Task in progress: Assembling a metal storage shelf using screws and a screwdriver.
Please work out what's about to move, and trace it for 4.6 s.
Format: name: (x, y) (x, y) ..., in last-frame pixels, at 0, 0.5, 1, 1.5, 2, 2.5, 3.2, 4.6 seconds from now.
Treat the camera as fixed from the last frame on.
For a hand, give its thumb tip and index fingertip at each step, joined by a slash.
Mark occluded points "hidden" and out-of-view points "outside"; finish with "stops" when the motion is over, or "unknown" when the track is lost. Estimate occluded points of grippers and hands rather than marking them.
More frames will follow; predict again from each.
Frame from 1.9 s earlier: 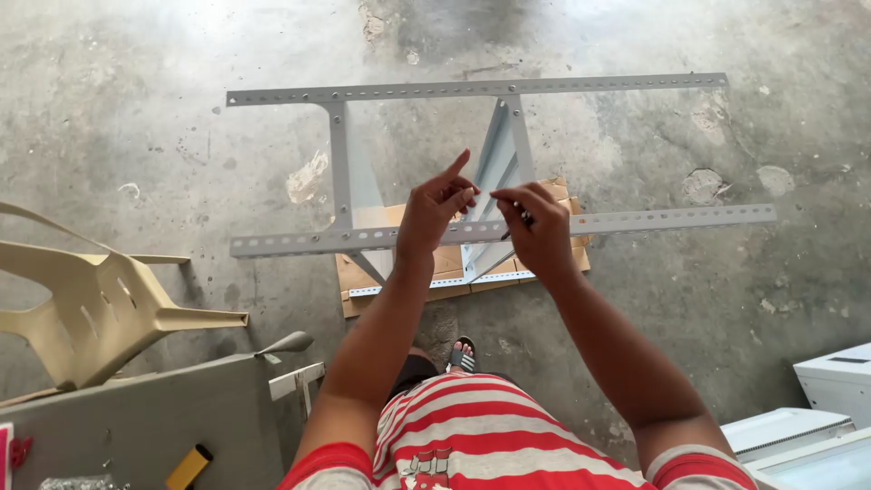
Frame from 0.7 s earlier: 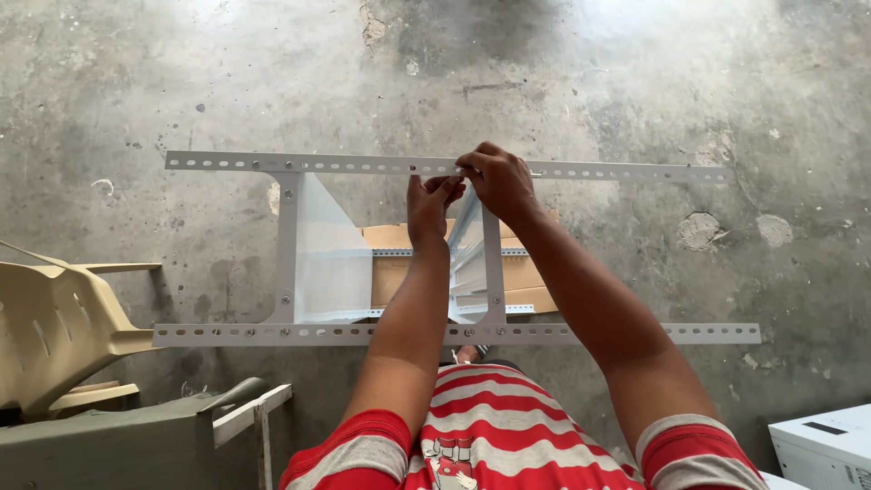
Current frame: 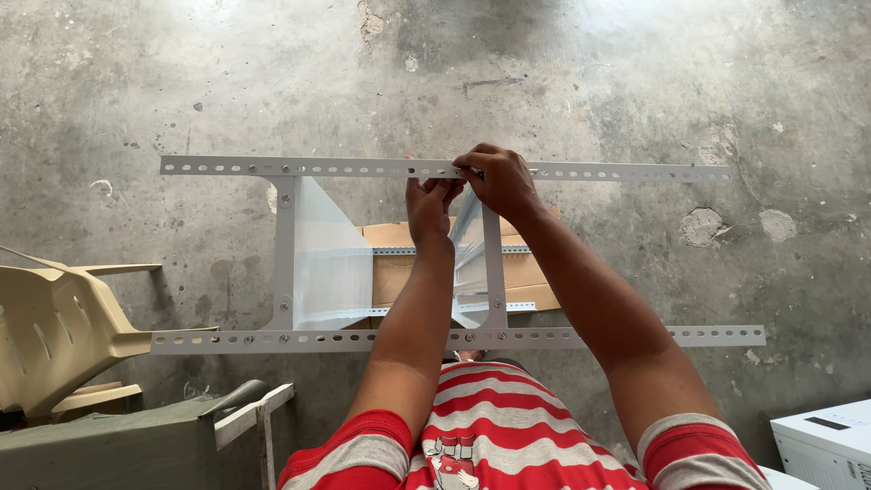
left hand: (443, 173)/(418, 155) (446, 172)/(414, 157) (444, 175)/(435, 159) stops

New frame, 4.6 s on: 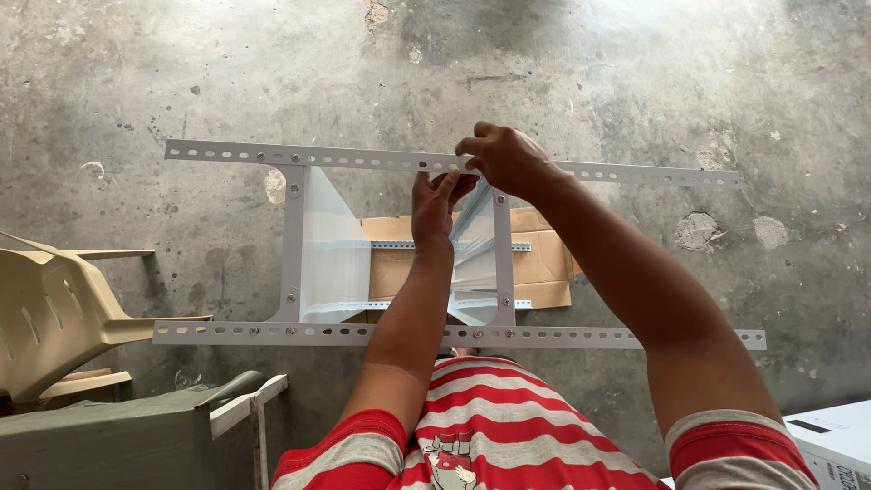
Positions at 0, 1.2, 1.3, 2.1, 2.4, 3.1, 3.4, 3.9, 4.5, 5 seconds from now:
small metal socket wrench: hidden (447, 125) (455, 121) (482, 156) (474, 176) (483, 124) (495, 136) (478, 152) (464, 163) (480, 174)
left hand: (454, 168)/(449, 157) (454, 170)/(437, 150) (454, 170)/(436, 151) (453, 169)/(431, 149) (454, 169)/(439, 150) (453, 169)/(439, 150) (453, 170)/(435, 149) stops
right hand: (464, 166)/(461, 154) (458, 147)/(454, 137) (462, 144)/(459, 146) (468, 164)/(470, 156) (474, 167)/(472, 160) (467, 147)/(468, 143) (478, 178)/(480, 141) (469, 157)/(492, 174) (464, 162)/(473, 159) (471, 165)/(472, 165)

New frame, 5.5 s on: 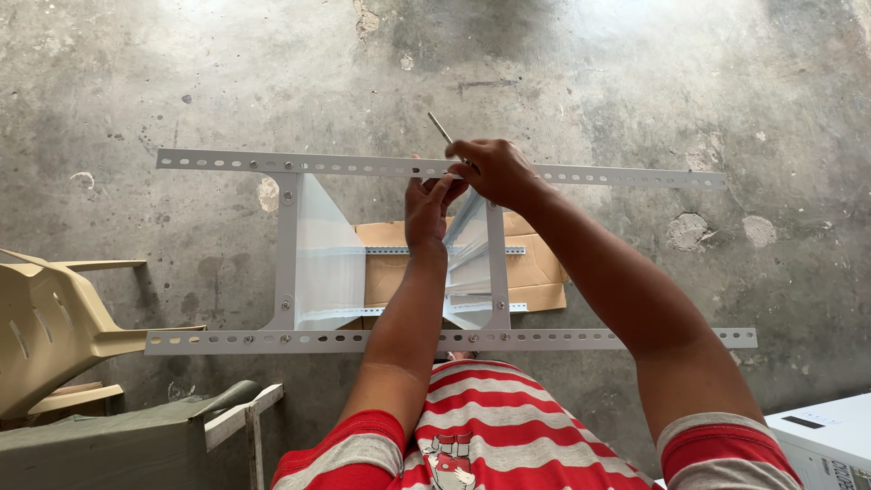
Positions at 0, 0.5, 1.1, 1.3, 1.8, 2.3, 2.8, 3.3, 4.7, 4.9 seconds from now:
small metal socket wrench: (445, 135) (463, 157) (438, 151) (446, 122) (477, 162) (472, 194) (443, 179) (439, 184) (475, 196) (501, 252)
left hand: (447, 176)/(427, 154) (446, 176)/(433, 156) (447, 174)/(437, 158) (445, 175)/(425, 154) (446, 176)/(426, 154) (446, 175)/(420, 153) (444, 177)/(421, 154) (445, 175)/(436, 157) (443, 181)/(436, 166) (457, 200)/(444, 174)
right hand: (450, 167)/(449, 155) (458, 163)/(457, 151) (459, 164)/(467, 163) (448, 166)/(445, 141) (458, 168)/(475, 162) (483, 177)/(460, 163) (466, 168)/(477, 165) (467, 170)/(470, 172) (480, 194)/(477, 191) (504, 245)/(496, 246)

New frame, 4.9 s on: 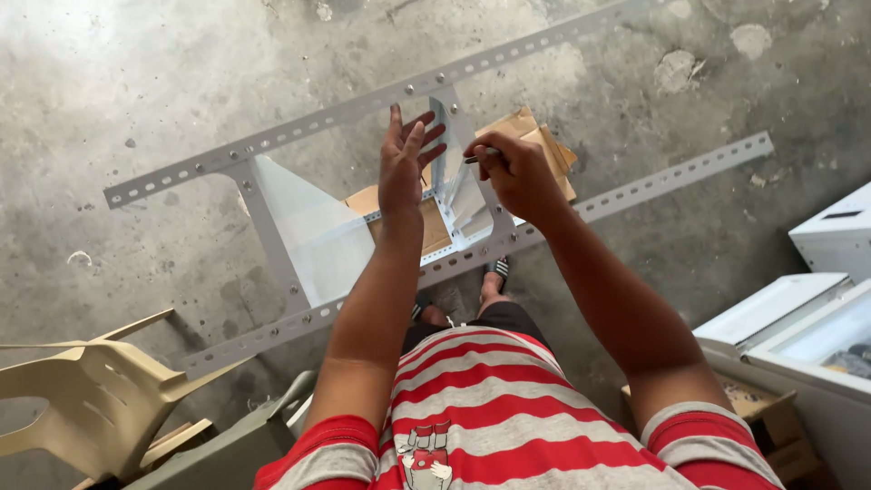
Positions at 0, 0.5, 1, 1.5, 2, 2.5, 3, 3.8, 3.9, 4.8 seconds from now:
small metal socket wrench: (478, 158) (572, 232) (529, 329) (393, 466) outside outside outside outside outside outside
left hand: (417, 125)/(395, 104) (443, 219)/(412, 174) (453, 379)/(420, 338) outside/(300, 489) outside outside outside outside outside outside
right hand: (478, 149)/(471, 153) (560, 222)/(541, 228) (515, 328)/(505, 332) (378, 473)/(375, 477) outside outside outside outside outside outside

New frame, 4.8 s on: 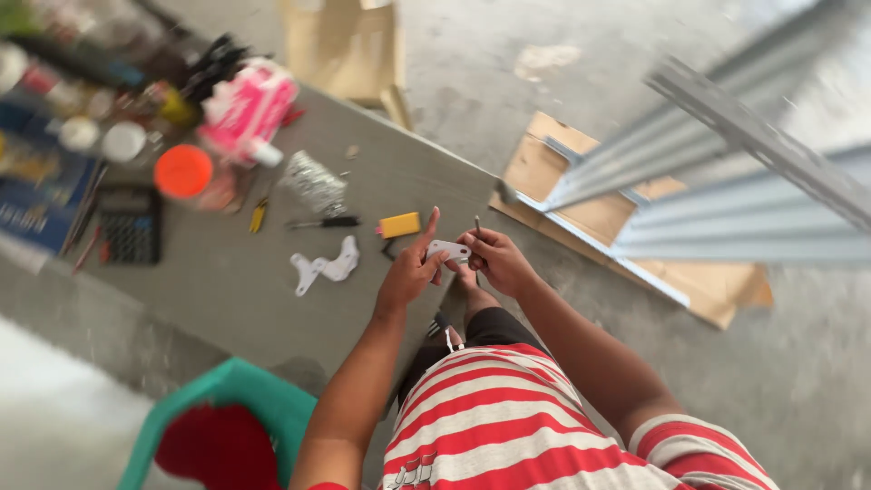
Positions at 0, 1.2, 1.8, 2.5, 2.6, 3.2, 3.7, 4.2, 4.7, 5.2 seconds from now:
small metal socket wrench: (478, 240) (830, 325) (839, 289) (850, 286) (845, 285) (856, 284) (858, 284) (859, 281) (859, 282) (867, 277)
white corner bracket: (448, 252) (847, 289) (856, 257) (846, 258) (844, 258) (849, 258) stops
left hand: (446, 254)/(434, 207) (818, 289)/(832, 261) (834, 256)/(845, 247) (833, 250)/(838, 248) (832, 249)/(834, 246) (830, 251)/(834, 244) (842, 254)/(848, 246) (830, 251)/(834, 244) (836, 251)/(836, 243) (848, 251)/(844, 247)
right hand: (470, 237)/(460, 242) (850, 308)/(841, 306) (852, 277)/(843, 273) (856, 272)/(847, 266) (857, 270)/(847, 265) (866, 270)/(860, 267) stops

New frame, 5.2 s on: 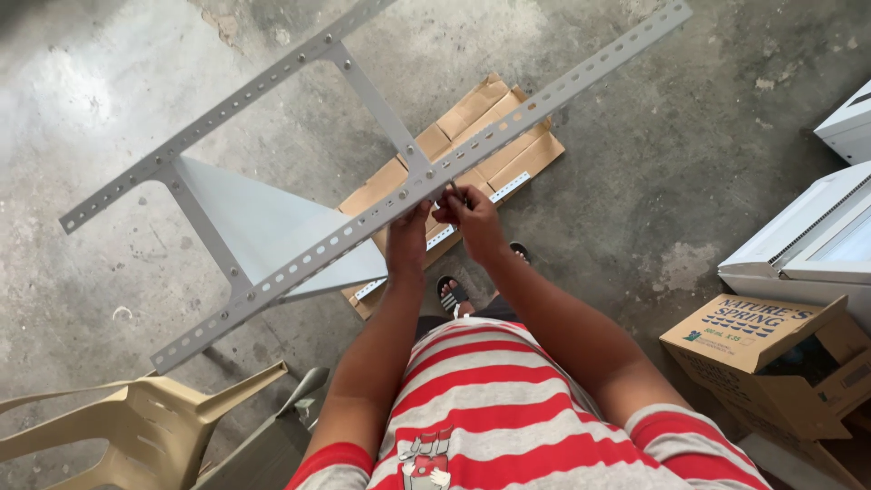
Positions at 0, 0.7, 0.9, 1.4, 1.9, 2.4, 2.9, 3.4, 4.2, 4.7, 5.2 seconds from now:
small metal socket wrench: (456, 195) (460, 201) (462, 203) (461, 201) (460, 203) (454, 210) (463, 215) (403, 298) outside outside outside
white corner bracket: (435, 196) (433, 200) (435, 201) (436, 201) (436, 201) (432, 203) (403, 269) (374, 335) outside outside outside
left hand: (426, 203)/(426, 193) (425, 205)/(425, 195) (427, 203)/(426, 193) (426, 202)/(427, 193) (429, 201)/(429, 192) (432, 204)/(430, 195) (431, 206)/(429, 201) (379, 337)/(354, 322) outside outside outside
right hand: (452, 193)/(446, 192) (456, 200)/(446, 192) (457, 201)/(446, 190) (457, 202)/(457, 202) (459, 206)/(453, 199) (453, 211)/(447, 206) (464, 219)/(450, 219) (397, 304)/(404, 305) outside outside outside

